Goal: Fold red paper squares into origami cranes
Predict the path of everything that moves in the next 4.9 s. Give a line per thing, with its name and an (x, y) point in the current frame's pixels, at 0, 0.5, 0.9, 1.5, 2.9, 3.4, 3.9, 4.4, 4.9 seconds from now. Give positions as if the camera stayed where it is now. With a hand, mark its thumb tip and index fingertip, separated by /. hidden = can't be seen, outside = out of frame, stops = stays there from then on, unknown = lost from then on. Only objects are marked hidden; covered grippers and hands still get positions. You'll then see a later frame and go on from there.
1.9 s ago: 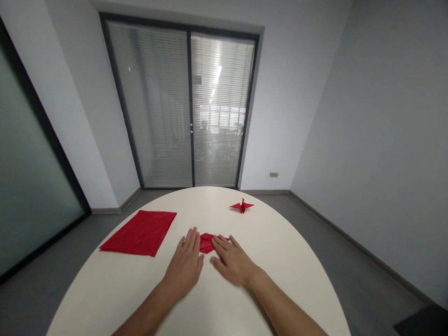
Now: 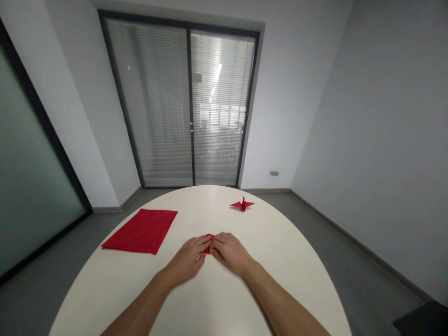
left hand: (202, 254)/(214, 242) (202, 245)/(211, 241) (201, 240)/(206, 241) (200, 239)/(202, 244) (211, 262)/(216, 242) (206, 258)/(210, 239) (208, 255)/(211, 241) (207, 245)/(213, 242) (205, 245)/(212, 240)
right hand: (210, 250)/(211, 250) (216, 246)/(212, 243) (221, 242)/(216, 242) (222, 243)/(219, 245) (217, 259)/(211, 240) (214, 258)/(214, 240) (225, 251)/(219, 242) (228, 243)/(225, 247) (230, 242)/(226, 244)

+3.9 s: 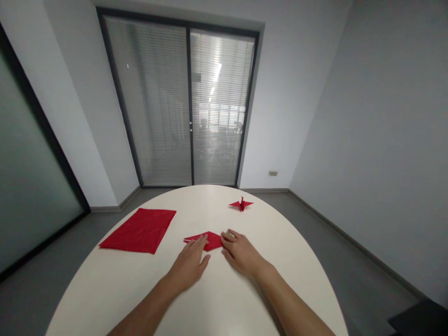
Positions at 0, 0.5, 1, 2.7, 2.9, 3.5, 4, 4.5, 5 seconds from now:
left hand: (207, 255)/(210, 240) (206, 244)/(212, 241) (204, 245)/(211, 239) (208, 251)/(209, 239) (208, 253)/(209, 240) (213, 268)/(212, 241) (209, 264)/(216, 243) stops
right hand: (224, 250)/(218, 241) (227, 242)/(224, 246) (229, 241)/(225, 244) (222, 262)/(217, 266) (225, 257)/(214, 260) (224, 250)/(214, 248) (223, 247)/(213, 243) (220, 245)/(216, 242) (219, 247)/(214, 241)

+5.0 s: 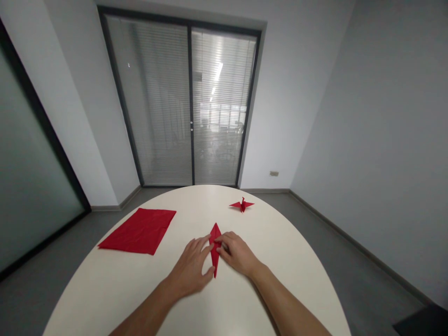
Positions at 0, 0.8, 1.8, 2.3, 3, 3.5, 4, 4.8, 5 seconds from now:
left hand: (208, 267)/(216, 247) (210, 265)/(221, 246) (211, 263)/(218, 244) (211, 262)/(218, 244) (206, 259)/(215, 241) (206, 258)/(213, 242) (208, 255)/(212, 241) (206, 248)/(210, 249) (207, 249)/(209, 252)
right hand: (220, 249)/(214, 243) (221, 257)/(219, 229) (222, 266)/(224, 268) (227, 270)/(228, 276) (223, 272)/(229, 278) (221, 263)/(218, 246) (231, 254)/(227, 259) (222, 254)/(219, 248) (222, 252)/(220, 255)

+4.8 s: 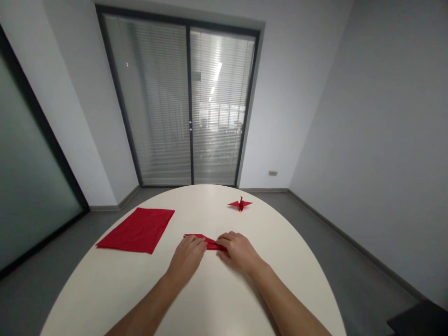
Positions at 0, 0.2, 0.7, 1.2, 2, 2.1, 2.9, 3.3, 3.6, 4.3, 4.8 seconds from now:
right hand: (219, 252)/(216, 246) (219, 249)/(217, 253) (221, 251)/(214, 252) (220, 252)/(213, 243) (229, 250)/(215, 249) (232, 250)/(217, 250) (223, 250)/(219, 251) (223, 250)/(216, 251) (229, 248)/(223, 249) (224, 255)/(218, 247) (222, 253)/(217, 253)

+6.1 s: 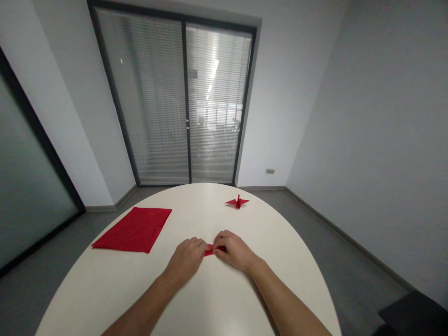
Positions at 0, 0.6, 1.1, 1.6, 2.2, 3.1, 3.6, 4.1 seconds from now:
partly folded red origami paper: (209, 249) (207, 242) (207, 240) (208, 240) (206, 240) (209, 251) (213, 253) (213, 253)
left hand: (204, 249)/(208, 253) (207, 261)/(214, 250) (209, 263)/(214, 246) (206, 260)/(209, 242) (203, 257)/(200, 239) (197, 261)/(208, 251) (198, 257)/(211, 249) (204, 257)/(211, 249)
right hand: (216, 251)/(212, 253) (232, 243)/(225, 246) (234, 241)/(229, 247) (206, 257)/(212, 236) (217, 256)/(227, 235) (218, 247)/(209, 240) (227, 256)/(210, 249) (222, 251)/(214, 248)

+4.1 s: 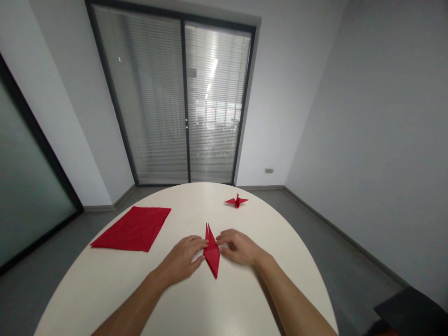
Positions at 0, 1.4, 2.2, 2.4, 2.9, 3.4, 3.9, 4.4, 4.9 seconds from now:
partly folded red origami paper: (212, 251) (209, 251) (210, 248) (210, 249) (209, 246) (208, 247) (207, 245) (207, 242) (207, 239)
left hand: (203, 255)/(210, 247) (202, 241)/(205, 233) (209, 253)/(217, 244) (207, 253)/(215, 244) (207, 257)/(214, 244) (208, 259)/(211, 242) (196, 256)/(210, 240) (198, 254)/(208, 239) (201, 248)/(207, 239)
right hand: (221, 249)/(213, 246) (216, 240)/(214, 244) (216, 238)/(213, 236) (214, 237)/(213, 237) (214, 242)/(209, 241) (214, 245)/(205, 237) (217, 260)/(206, 248) (218, 260)/(210, 247) (220, 244)/(213, 245)

